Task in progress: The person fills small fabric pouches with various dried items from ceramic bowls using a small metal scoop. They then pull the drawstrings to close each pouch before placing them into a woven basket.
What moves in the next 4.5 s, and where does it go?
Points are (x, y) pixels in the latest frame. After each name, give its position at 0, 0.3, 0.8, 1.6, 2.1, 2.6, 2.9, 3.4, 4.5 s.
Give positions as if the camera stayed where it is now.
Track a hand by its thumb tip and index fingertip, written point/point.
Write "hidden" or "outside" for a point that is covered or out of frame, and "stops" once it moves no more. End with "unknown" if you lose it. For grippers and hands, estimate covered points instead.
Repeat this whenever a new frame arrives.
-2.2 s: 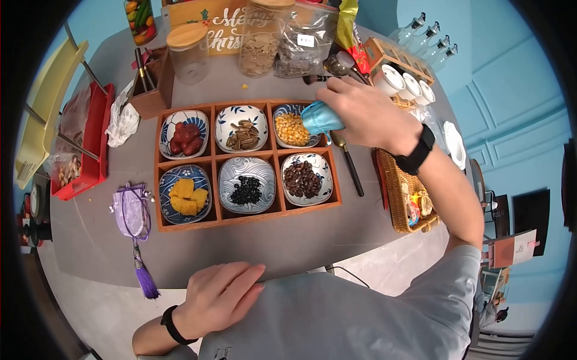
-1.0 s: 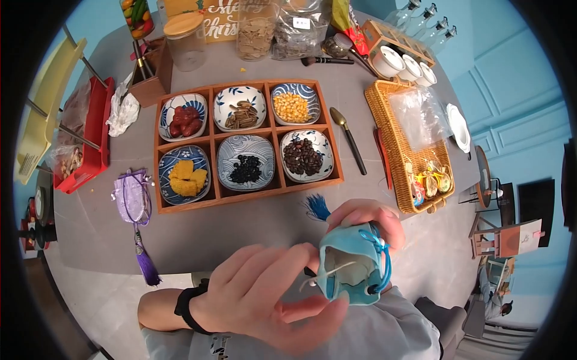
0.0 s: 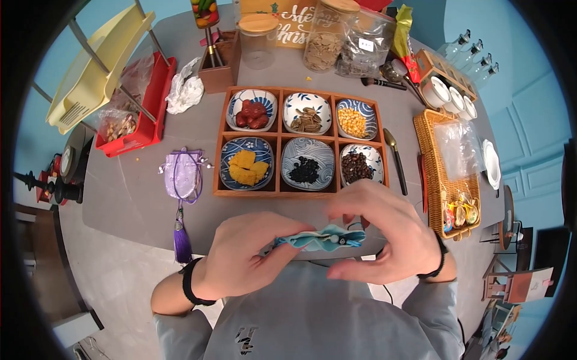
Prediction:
light blue drawstring pouch with blue tassel: (320, 239) (242, 223) (164, 175) (180, 176) (194, 168) stops
cream floral drawstring pouch: (449, 216) (449, 216) (449, 216) (449, 216) (449, 216) (449, 216) (448, 216) (447, 221) (376, 234)
left hand: (291, 246)/(300, 230) (254, 269)/(245, 202) (163, 237)/(183, 237) (161, 226)/(154, 219) (196, 177)/(195, 138) (206, 174)/(197, 141) (204, 173)/(197, 140) (194, 157)/(181, 108) (345, 248)/(364, 238)
right hand: (332, 250)/(332, 221) (260, 218)/(255, 205) (168, 157)/(173, 149) (187, 156)/(186, 145) (328, 128)/(339, 115) (475, 185)/(475, 184) (447, 206)/(449, 203) (443, 205)/(445, 206) (374, 242)/(385, 236)

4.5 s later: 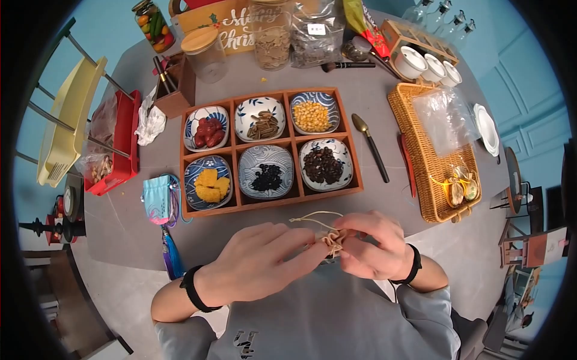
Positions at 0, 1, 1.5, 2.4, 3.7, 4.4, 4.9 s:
cream floral drawstring pouch: (333, 243) (299, 244) (292, 242) (290, 246) (292, 244) (274, 237) (245, 267)
left hand: (303, 258)/(317, 250) (282, 258)/(283, 251) (264, 257)/(265, 250) (257, 257)/(254, 252) (251, 253)/(246, 240) (268, 266)/(230, 207) (270, 271)/(242, 226)
right hand: (336, 249)/(345, 243) (315, 247)/(311, 242) (326, 245)/(324, 240) (327, 249)/(328, 243) (323, 242)/(319, 235) (309, 253)/(301, 240) (284, 273)/(256, 261)

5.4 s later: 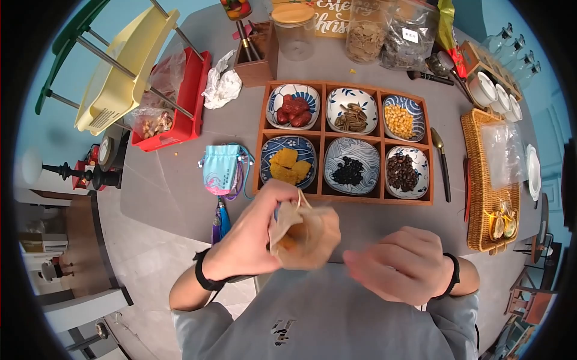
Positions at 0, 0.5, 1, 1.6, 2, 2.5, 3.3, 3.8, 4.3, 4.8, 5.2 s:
cream floral drawstring pouch: (302, 236) (289, 251) (253, 170) (287, 162) (291, 161) (292, 159) (283, 153) (249, 172) (319, 225) (265, 201) (192, 160)
left hand: (308, 250)/(297, 201) (289, 277)/(295, 219) (250, 192)/(259, 147) (253, 177)/(278, 137) (252, 176)/(276, 136) (258, 177)/(280, 134) (260, 176)/(280, 130) (250, 211)/(247, 136) (312, 237)/(299, 188) (246, 223)/(244, 206) (189, 219)/(194, 206)
right hand: (361, 263)/(349, 259) (337, 296)/(322, 275) (357, 279)/(350, 254) (368, 271)/(363, 245) (373, 270)/(368, 244) (376, 267)/(370, 241) (376, 265)/(372, 238) (371, 266)/(365, 238) (334, 293)/(337, 170) (272, 207)/(294, 191) (193, 147)/(201, 141)

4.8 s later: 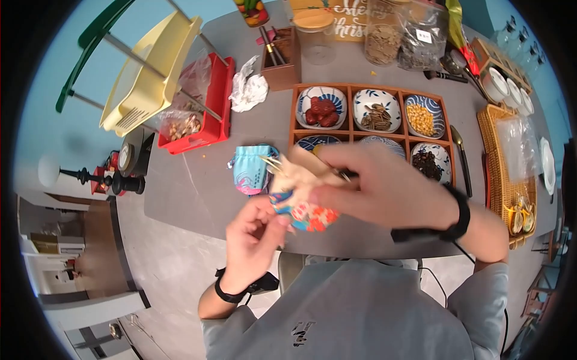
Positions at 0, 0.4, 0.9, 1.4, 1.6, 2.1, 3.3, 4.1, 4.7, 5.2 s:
cream floral drawstring pouch: (304, 193) (228, 157) (251, 169) (261, 164) stops
gold drawstring pouch with yellow tassel: (517, 221) (517, 221) (517, 221) (517, 221) (517, 221) (517, 221) (488, 235) (389, 238) stops
left hand: (282, 217)/(280, 201) (221, 216)/(226, 205) (241, 231)/(243, 220) (245, 194)/(239, 161) (264, 175)/(269, 137) (271, 170)/(268, 139) (377, 257)/(373, 243) (374, 246)/(381, 231) (372, 249)/(382, 241) (360, 242)/(369, 233)
right hand: (313, 197)/(332, 182) (226, 146)/(233, 141) (253, 151)/(257, 140) (256, 130)/(258, 107) (358, 160)/(368, 134) (528, 213)/(530, 210) (481, 242)/(497, 234) (390, 244)/(402, 232) (403, 252)/(412, 242) (413, 246)/(418, 237)

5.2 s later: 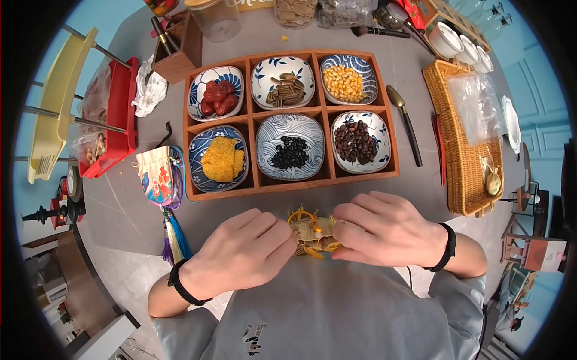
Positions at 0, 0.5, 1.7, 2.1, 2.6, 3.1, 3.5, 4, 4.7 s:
gold drawstring pouch with yellow tassel: (315, 235) (315, 231) (315, 235) (309, 235) (311, 251) (324, 256) (314, 232) (342, 258) (328, 252)
left hand: (278, 248)/(284, 239) (285, 248)/(299, 237) (283, 251)/(284, 246) (297, 265)/(304, 258) (278, 272)/(284, 266) (287, 275)/(295, 268) (281, 258)/(287, 251) (295, 279)/(308, 273) (361, 267)/(338, 193)
right hand: (346, 246)/(348, 236) (346, 240)/(342, 234) (339, 244)/(337, 237) (345, 230)/(333, 220) (349, 277)/(338, 241) (405, 209)/(325, 193) (491, 221)/(398, 291) (331, 266)/(318, 189) (308, 255)/(311, 199)

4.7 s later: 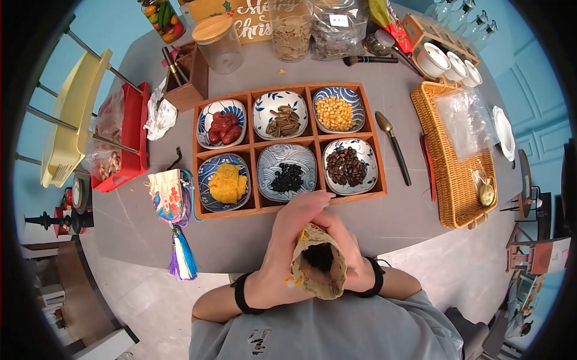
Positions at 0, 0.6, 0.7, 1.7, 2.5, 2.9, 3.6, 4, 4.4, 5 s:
gold drawstring pouch with yellow tassel: (318, 262) (235, 239) (240, 224) (266, 174) (289, 172) (284, 171) (266, 192) (274, 224) (266, 240) (154, 238)
left hand: (348, 275)/(322, 209) (272, 238)/(246, 212) (259, 225)/(241, 198) (246, 188)/(265, 150) (256, 160)/(274, 143) (245, 172)/(274, 144) (277, 222)/(281, 165) (285, 240)/(276, 190) (272, 276)/(257, 214) (159, 247)/(154, 235)
right hand: (301, 266)/(303, 217) (318, 256)/(319, 231) (327, 258)/(327, 238) (342, 260)/(345, 245) (344, 261)/(346, 250) (343, 262)/(345, 251) (338, 262)/(339, 251) (323, 281)/(324, 244) (287, 261)/(285, 231) (149, 224)/(145, 211)

